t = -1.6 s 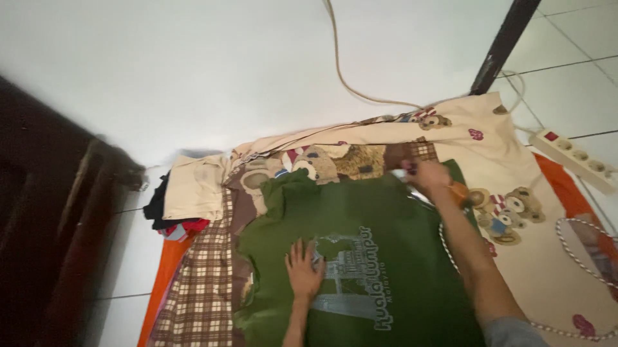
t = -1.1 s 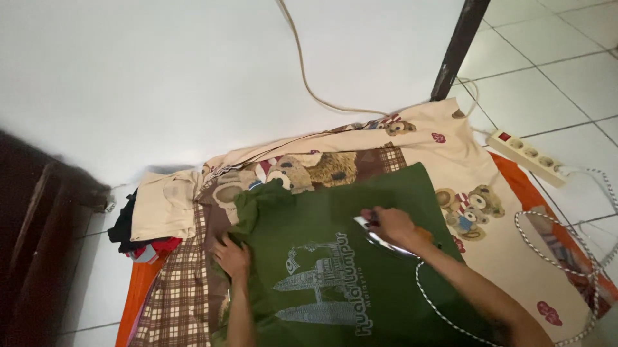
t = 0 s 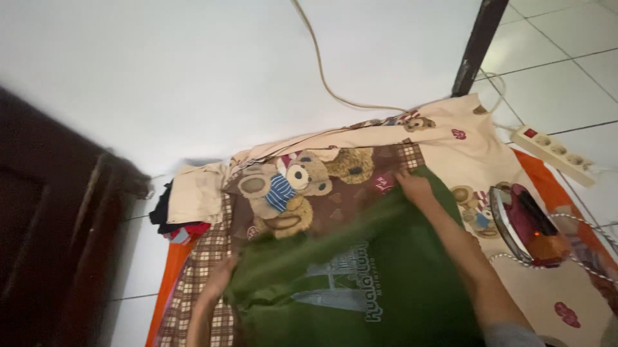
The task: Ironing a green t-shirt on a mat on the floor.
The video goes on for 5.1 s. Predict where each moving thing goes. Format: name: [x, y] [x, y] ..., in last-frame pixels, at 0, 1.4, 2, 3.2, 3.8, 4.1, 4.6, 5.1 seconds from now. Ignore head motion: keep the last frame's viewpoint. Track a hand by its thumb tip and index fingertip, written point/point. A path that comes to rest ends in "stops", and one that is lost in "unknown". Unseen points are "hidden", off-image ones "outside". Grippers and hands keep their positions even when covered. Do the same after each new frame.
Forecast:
green t-shirt: [352, 280] [381, 169] [358, 211] [358, 226] [351, 222] [351, 222] [353, 223] [339, 221]
maroon and orange clothes iron: [526, 225] [526, 225] [526, 225] [491, 230] [383, 269] [468, 262] [367, 288] [336, 266]
left hand: [233, 254]/[236, 253] [182, 197]/[186, 195] [256, 289]/[255, 281] [282, 315]/[283, 306] [326, 303]/[325, 297] [297, 307]/[307, 300] [249, 251]/[246, 252] [228, 245]/[226, 241]
right hand: [405, 182]/[394, 172] [556, 166]/[562, 158] [483, 261]/[484, 252] [462, 223]/[485, 222] [362, 278]/[362, 260] [444, 262]/[452, 249] [349, 287]/[351, 273] [317, 265]/[323, 250]

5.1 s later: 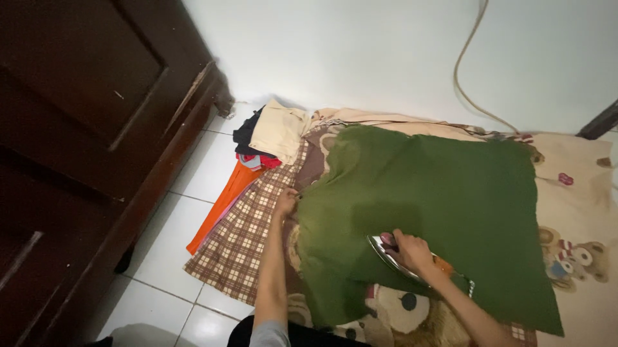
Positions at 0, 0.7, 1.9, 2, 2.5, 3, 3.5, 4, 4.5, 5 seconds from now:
maroon and orange clothes iron: [406, 257] [347, 227] [447, 283] [429, 277] [423, 228] [547, 295] [408, 261] [444, 229] [459, 260] [496, 281]
left hand: [303, 192]/[302, 188] [300, 227]/[297, 228] [309, 215]/[305, 206] [315, 211]/[315, 200] [331, 211]/[327, 195] [380, 236]/[376, 217] [354, 234]/[350, 217] [351, 233]/[346, 216] [350, 231]/[345, 215] [349, 243]/[342, 225]
right hand: [386, 248]/[398, 237] [327, 227]/[334, 211] [426, 278]/[433, 263] [405, 273]/[414, 258] [405, 210]/[416, 202] [520, 273]/[528, 268] [380, 245]/[392, 237] [425, 207]/[436, 202] [437, 242]/[449, 239] [479, 254]/[492, 253]

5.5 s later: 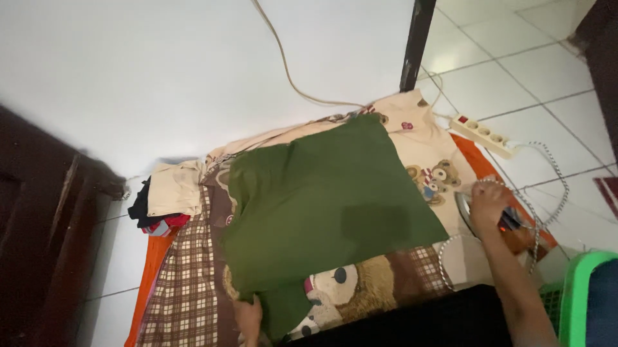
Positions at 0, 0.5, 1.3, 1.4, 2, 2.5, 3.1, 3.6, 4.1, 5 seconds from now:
green t-shirt: [321, 207] [326, 205] [340, 260] [340, 260] [340, 260] [324, 255] [343, 258] [339, 246] [338, 236] [339, 246]
maroon and orange clothes iron: [488, 217] [505, 222] [505, 222] [503, 223] [420, 221] [375, 210] [416, 219] [403, 238] [407, 236] [404, 198]
left hand: [257, 291]/[234, 297] [238, 290]/[229, 290] [256, 326]/[241, 329] [290, 297]/[282, 282] [245, 238]/[232, 234] [222, 239]/[213, 240] [242, 216]/[240, 216] [305, 194]/[305, 184] [301, 189]/[297, 185] [293, 228]/[282, 213]
right hand: [470, 196]/[480, 179] [431, 217]/[438, 216] [495, 251]/[507, 247] [494, 207]/[516, 203] [403, 213]/[399, 205] [360, 199]/[364, 192] [401, 203]/[407, 198] [387, 236]/[390, 227] [415, 164]/[414, 165] [384, 197]/[388, 189]

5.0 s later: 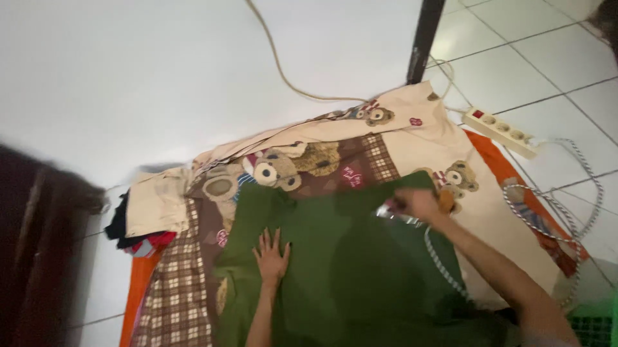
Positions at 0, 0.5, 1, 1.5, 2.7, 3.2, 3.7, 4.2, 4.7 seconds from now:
green t-shirt: [338, 268] [338, 268] [338, 268] [327, 277] [333, 275] [335, 290] [365, 334] outside [139, 171]
maroon and orange clothes iron: [413, 207] [358, 199] [380, 195] [367, 221] [352, 210] [466, 215] [491, 217] stops
left hand: [290, 243]/[278, 226] [260, 250]/[242, 237] [249, 256]/[233, 244] [221, 257]/[223, 257] [223, 259]/[220, 259] [231, 286]/[226, 281] outside/[274, 346] [181, 305]/[184, 298] [2, 97]/outside
right hand: [391, 210]/[396, 200] [333, 206]/[337, 189] [353, 198]/[362, 187] [342, 233]/[349, 217] [333, 210]/[335, 196] [433, 203]/[446, 193] [283, 283]/[264, 289] [290, 232]/[288, 227] [292, 22]/[296, 17]

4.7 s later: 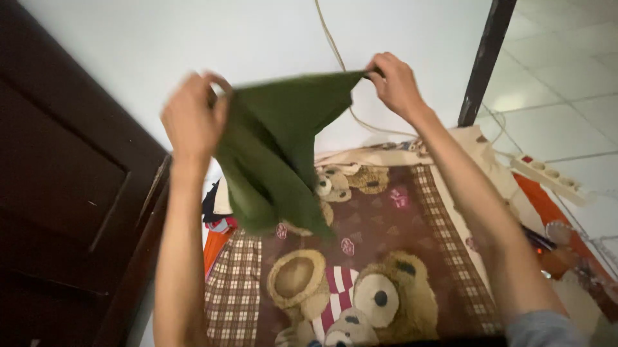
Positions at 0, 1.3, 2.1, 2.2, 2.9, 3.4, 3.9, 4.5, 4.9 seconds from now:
green t-shirt: [280, 140] [338, 252] stops
maroon and orange clothes iron: [546, 253] [546, 253] [546, 253] [546, 253] [520, 243] [429, 263] [403, 249] [396, 251] [408, 241]
left hand: [225, 98]/[222, 92] [370, 235]/[366, 224] [387, 227]/[385, 224] [392, 226]/[390, 223] [401, 248]/[394, 228] [370, 237]/[366, 225] [384, 305]/[378, 282] [384, 312]/[368, 284] [374, 319]/[361, 293]
right hand: [367, 74]/[370, 72] [402, 225]/[400, 223] [429, 259]/[431, 253] [438, 260]/[442, 258] [500, 228]/[520, 217] [413, 259]/[416, 246] [391, 232]/[398, 225] [380, 236]/[387, 226] [395, 226]/[404, 217]

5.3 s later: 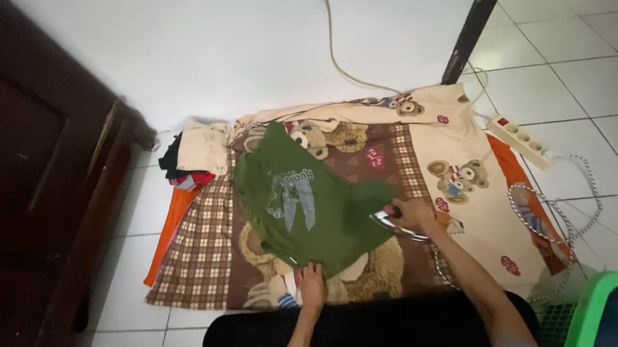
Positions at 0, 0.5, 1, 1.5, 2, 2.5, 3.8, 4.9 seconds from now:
green t-shirt: [314, 204] [314, 204] [314, 204] [314, 204] [314, 204] [309, 201] [369, 255] [329, 266]
maroon and orange clothes iron: [408, 221] [363, 240] [406, 219] [367, 206] [383, 221] [461, 217] [572, 249] [572, 249]
left hand: [320, 278]/[319, 265] [322, 283]/[318, 274] [325, 285]/[319, 271] [324, 281]/[321, 269] [322, 278]/[318, 269] [317, 262]/[314, 258] [260, 224]/[263, 219] [261, 218]/[259, 219]
right hand: [388, 219]/[396, 207] [339, 248]/[347, 233] [383, 214]/[393, 204] [353, 191]/[366, 184] [371, 207]/[380, 202] [425, 205]/[429, 187] [546, 179]/[538, 183] [375, 202]/[382, 182]

